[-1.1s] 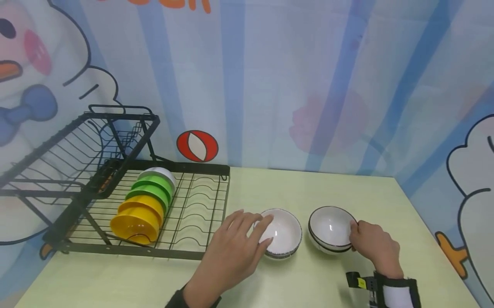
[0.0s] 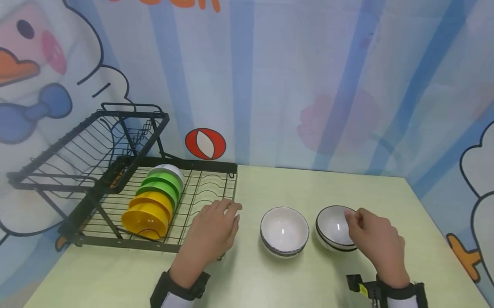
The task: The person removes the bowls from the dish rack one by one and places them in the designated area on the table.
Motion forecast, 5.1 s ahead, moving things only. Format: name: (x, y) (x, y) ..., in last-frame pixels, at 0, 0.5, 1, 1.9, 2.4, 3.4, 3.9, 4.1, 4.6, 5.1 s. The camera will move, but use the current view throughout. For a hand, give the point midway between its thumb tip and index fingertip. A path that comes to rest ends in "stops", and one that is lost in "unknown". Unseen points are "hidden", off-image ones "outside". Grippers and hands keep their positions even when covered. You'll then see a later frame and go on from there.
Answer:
yellow plastic bowl: (144, 222) (144, 222) (144, 222) (144, 222) (140, 221) (148, 222) (153, 220) (155, 220) (162, 219) (163, 218)
left hand: (239, 208) (215, 201) (196, 201) (177, 208) (172, 213) (169, 221) (169, 220) (168, 219) (170, 215) (170, 214)
right hand: (343, 215) (334, 212) (324, 213) stops

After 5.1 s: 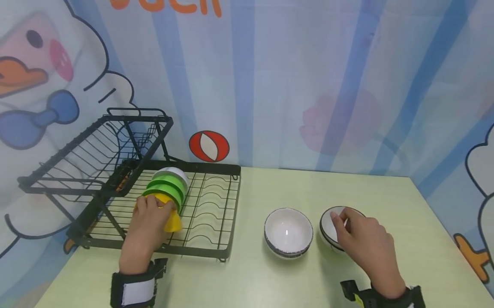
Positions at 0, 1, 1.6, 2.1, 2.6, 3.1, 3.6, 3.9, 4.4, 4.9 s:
yellow plastic bowl: (168, 220) (176, 221) (186, 222) (198, 224) (207, 224) (217, 226) (227, 229) (234, 232) (240, 237) (245, 243)
left hand: (175, 216) (183, 216) (193, 219) (206, 220) (214, 220) (224, 223) (233, 226) (237, 228) (243, 231) (246, 234)
right hand: (327, 217) (325, 217) (325, 218) (324, 218) (319, 219) (310, 222) (294, 229) (282, 234) (271, 241) (268, 241)

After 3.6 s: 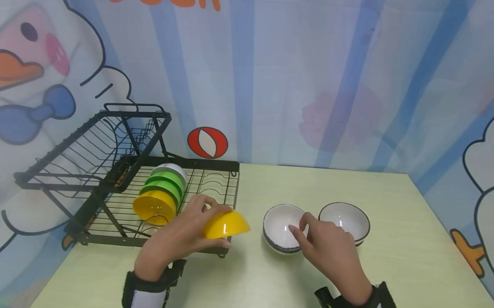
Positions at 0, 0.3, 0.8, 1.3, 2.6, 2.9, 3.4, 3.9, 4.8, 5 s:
yellow plastic bowl: (226, 225) (233, 228) (239, 233) (244, 239) (254, 274) (251, 271) (250, 272) (245, 273) stops
left hand: (232, 222) (236, 224) (242, 227) (245, 230) (246, 231) (245, 231) stops
right hand: (292, 226) (281, 230) (269, 237) (267, 237) (267, 245) (268, 245) (269, 249) (268, 252) (266, 255) (266, 256)

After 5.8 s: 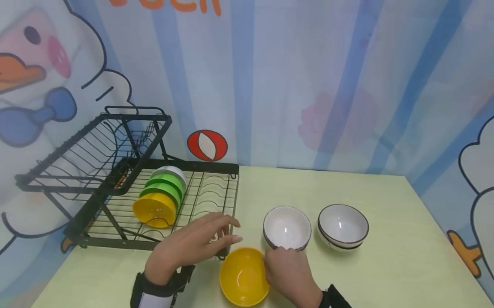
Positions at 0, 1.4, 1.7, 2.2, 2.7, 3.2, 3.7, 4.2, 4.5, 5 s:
left hand: (240, 228) (228, 218) (224, 217) (212, 210) (198, 205) (189, 207) (185, 206) (181, 206) (179, 208) (177, 212)
right hand: (267, 260) (264, 252) (260, 252) (255, 250) (256, 244) (261, 241) (261, 242) (263, 241) stops

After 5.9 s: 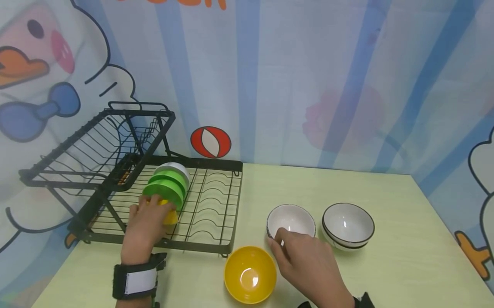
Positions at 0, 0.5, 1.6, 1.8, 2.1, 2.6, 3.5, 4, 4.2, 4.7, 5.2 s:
yellow plastic bowl: (164, 213) (168, 213) (183, 207) (190, 206) (200, 208) (210, 211) (224, 219) (231, 221) (234, 223) (243, 229) (245, 232)
left hand: (175, 214) (177, 213) (193, 206) (198, 206) (205, 210) (214, 213) (224, 218) (230, 220) (232, 221) (240, 226) (240, 227)
right hand: (271, 240) (272, 240) (271, 240) (271, 240) (271, 240) (271, 239) (268, 233) stops

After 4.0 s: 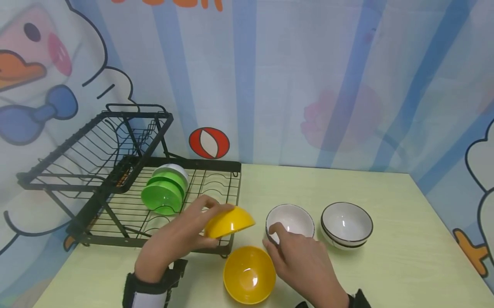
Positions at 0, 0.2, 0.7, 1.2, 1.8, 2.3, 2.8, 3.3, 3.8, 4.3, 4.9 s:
yellow plastic bowl: (230, 222) (233, 223) (242, 229) (243, 232) (248, 243) (252, 254) (254, 261) (254, 264) (254, 267) (254, 270) (253, 272)
left hand: (229, 221) (231, 222) (239, 226) (239, 227) (244, 230) (247, 234) (249, 233) (247, 230) (241, 225) (239, 222) (237, 223)
right hand: (264, 232) (264, 232) (263, 233) (265, 233) (268, 232) (269, 233) (271, 236) (272, 240) (272, 243) (271, 244) (270, 247)

